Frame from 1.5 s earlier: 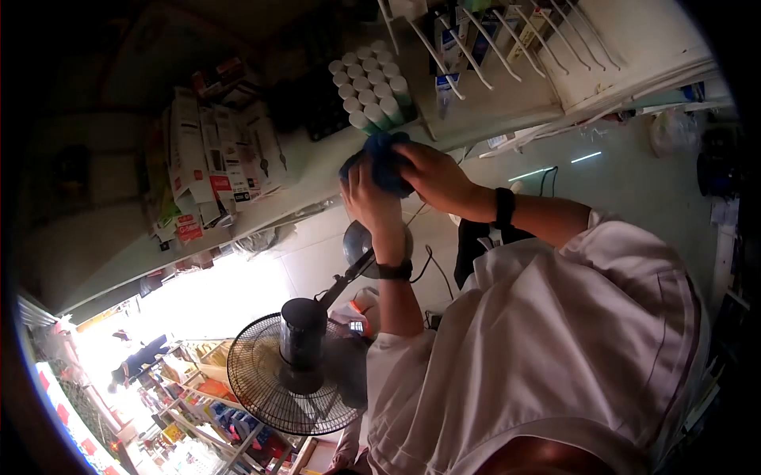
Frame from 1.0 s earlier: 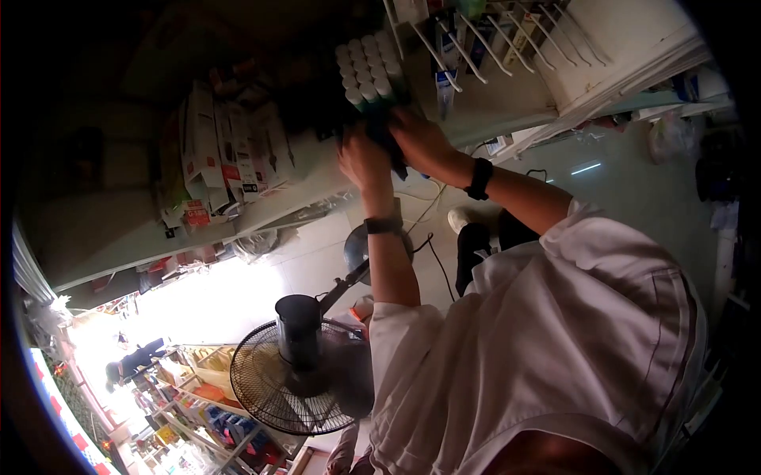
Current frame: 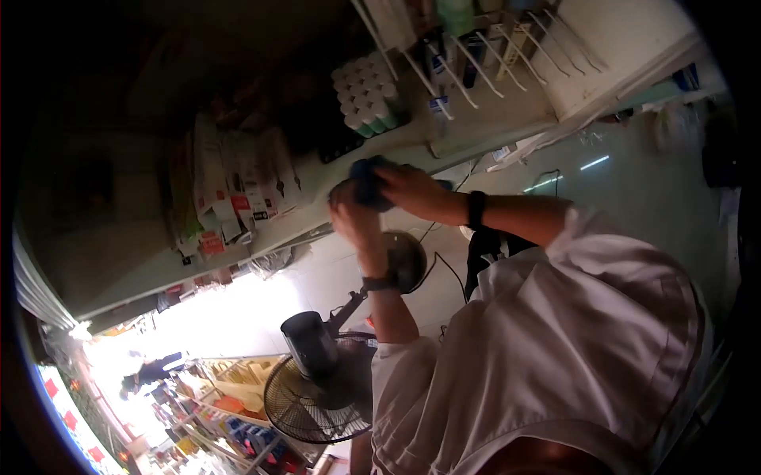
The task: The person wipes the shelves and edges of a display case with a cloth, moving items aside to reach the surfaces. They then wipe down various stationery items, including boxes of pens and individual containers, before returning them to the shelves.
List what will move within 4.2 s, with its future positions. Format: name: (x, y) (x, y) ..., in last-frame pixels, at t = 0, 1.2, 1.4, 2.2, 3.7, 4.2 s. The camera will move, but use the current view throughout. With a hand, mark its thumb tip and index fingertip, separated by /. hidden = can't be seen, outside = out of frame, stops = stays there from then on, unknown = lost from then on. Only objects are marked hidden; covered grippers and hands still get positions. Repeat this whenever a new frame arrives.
blue cleaning cloth: (371, 183) (688, 115) (651, 102) (647, 109) hidden hidden
left hand: (362, 193)/(354, 183) (685, 127)/(702, 108) (651, 114)/(662, 96) (642, 127)/(645, 102) unknown
right hand: (388, 193)/(380, 185) (674, 133)/(692, 122) (643, 122)/(652, 110) (647, 123)/(648, 106) unknown

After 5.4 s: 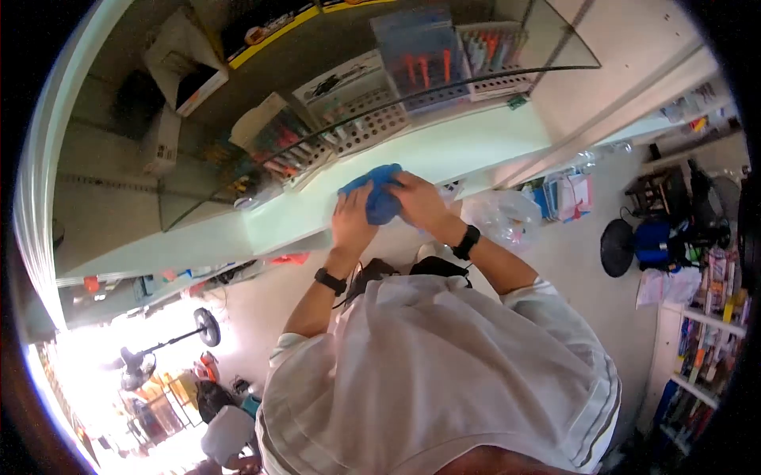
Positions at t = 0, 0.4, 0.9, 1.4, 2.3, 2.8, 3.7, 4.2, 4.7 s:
blue cleaning cloth: (378, 194) (355, 191) (472, 155) (475, 146) (438, 170) (390, 178) (377, 188) (431, 168) (412, 169)
left hand: (369, 215)/(370, 181) (351, 207)/(341, 170) (476, 189)/(474, 134) (467, 151)/(474, 118) (423, 175)/(430, 150) (378, 182)/(381, 158) (368, 205)/(369, 177) (418, 151)/(416, 126) (399, 182)/(393, 160)
right hand: (398, 200)/(386, 187) (370, 183)/(356, 170) (492, 162)/(484, 145) (492, 146)/(490, 131) (451, 180)/(449, 159) (408, 181)/(400, 165) (393, 198)/(388, 186) (441, 143)/(439, 140) (406, 175)/(412, 170)

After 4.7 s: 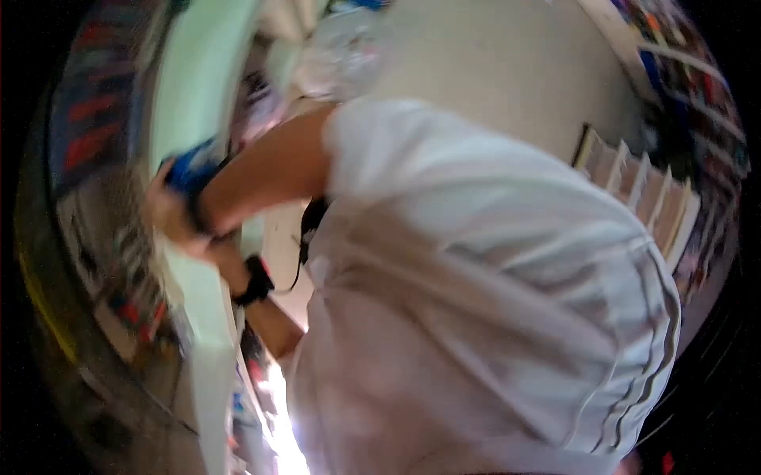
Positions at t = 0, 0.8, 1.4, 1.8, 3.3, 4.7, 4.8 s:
blue cleaning cloth: (193, 169) (193, 191) (190, 194) (203, 281) (206, 329) stops
left hand: (199, 192)/(172, 192) (195, 200)/(168, 206) (211, 204)/(183, 206) (218, 292)/(192, 288) (209, 335)/(188, 341) (218, 334)/(193, 340) (228, 336)/(201, 341)
right hand: (195, 181)/(194, 168) (179, 202)/(177, 191) (203, 197)/(203, 197) (207, 272)/(197, 269) (200, 316)/(185, 328) (210, 317)/(194, 322) (221, 321)/(204, 325)

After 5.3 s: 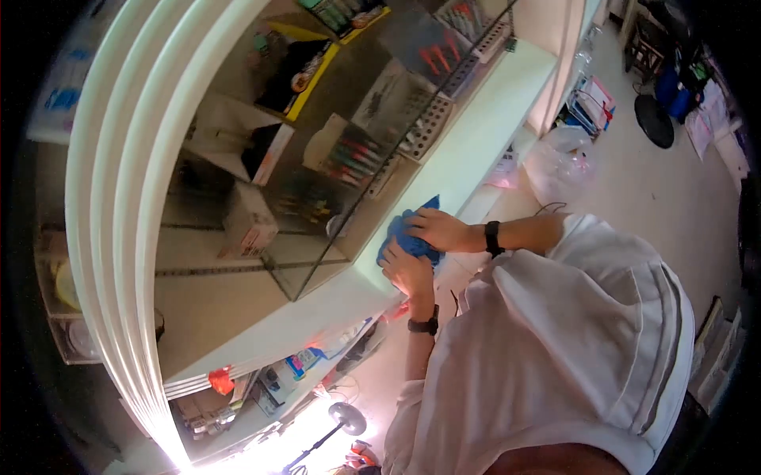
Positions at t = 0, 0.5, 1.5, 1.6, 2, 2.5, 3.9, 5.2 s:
blue cleaning cloth: (410, 235) (482, 138) (475, 144) (481, 133) (509, 101) (498, 138) (470, 35) (374, 160)
left hand: (415, 256)/(393, 237) (483, 156)/(464, 131) (468, 152)/(449, 138) (470, 139)/(454, 124) (502, 109)/(490, 88) (498, 158)/(481, 137) (470, 65)/(445, 35) (363, 188)/(340, 170)
right hand: (423, 240)/(407, 234) (497, 148)/(478, 128) (487, 144)/(466, 132) (493, 131)/(473, 116) (521, 110)/(506, 88) (518, 146)/(501, 129) (488, 56)/(467, 21) (383, 156)/(366, 135)

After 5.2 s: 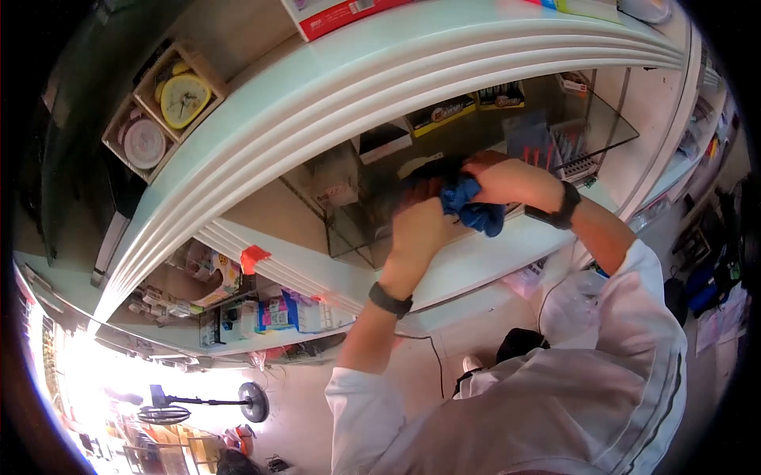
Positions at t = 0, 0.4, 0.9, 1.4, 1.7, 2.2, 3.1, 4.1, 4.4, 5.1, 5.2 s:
blue cleaning cloth: (464, 198) (447, 184) (575, 137) (626, 145) (583, 144) (567, 140) (719, 208) (696, 208) (705, 220) (695, 192) (690, 184)
left hand: (448, 209)/(440, 189) (436, 195)/(425, 189) (568, 131)/(561, 116) (621, 149)/(615, 134) (589, 138)/(576, 123) (558, 129)/(550, 117) unknown
right hand: (470, 200)/(466, 179) (445, 169)/(448, 167) (580, 123)/(577, 124) (631, 153)/(630, 145) (578, 136)/(572, 133) (570, 127)/(565, 125) (680, 243)/(689, 220) (650, 213)/(662, 189) (661, 213)/(673, 190) (693, 206)/(699, 184) (691, 197)/(695, 175)

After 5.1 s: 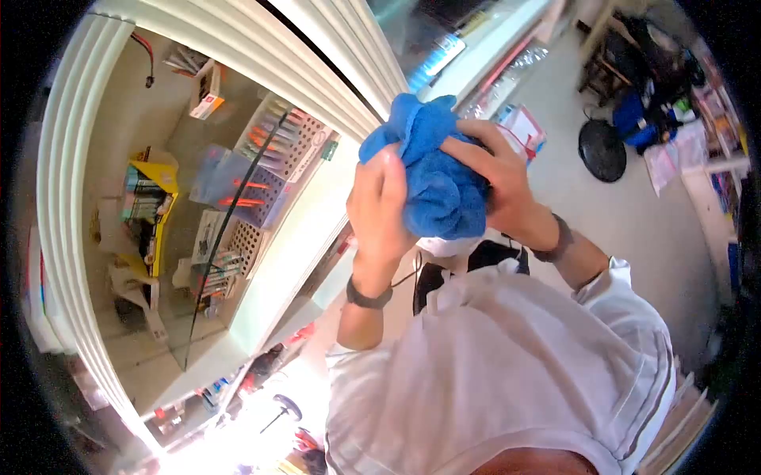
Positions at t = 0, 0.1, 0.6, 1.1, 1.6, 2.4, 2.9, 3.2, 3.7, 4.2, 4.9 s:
blue cleaning cloth: (430, 169) (420, 143) (362, 82) (362, 117) (285, 98) (381, 159) (450, 124) (476, 63) (496, 63) (493, 58) (392, 184)
left hand: (419, 177)/(412, 150) (407, 160)/(401, 125) (366, 85)/(355, 66) (360, 132)/(359, 110) (295, 108)/(257, 94) (396, 169)/(369, 147) (465, 137)/(437, 115) (481, 83)/(470, 53) (495, 80)/(488, 57) (495, 75)/(484, 58) (388, 205)/(377, 171)
right hand: (441, 192)/(439, 144) (433, 169)/(425, 120) (374, 99)/(364, 60) (372, 139)/(371, 107) (293, 118)/(277, 85) (390, 172)/(381, 149) (462, 133)/(451, 108) (485, 75)/(474, 56) (507, 75)/(494, 60) (505, 68)/(492, 52) (424, 191)/(396, 171)

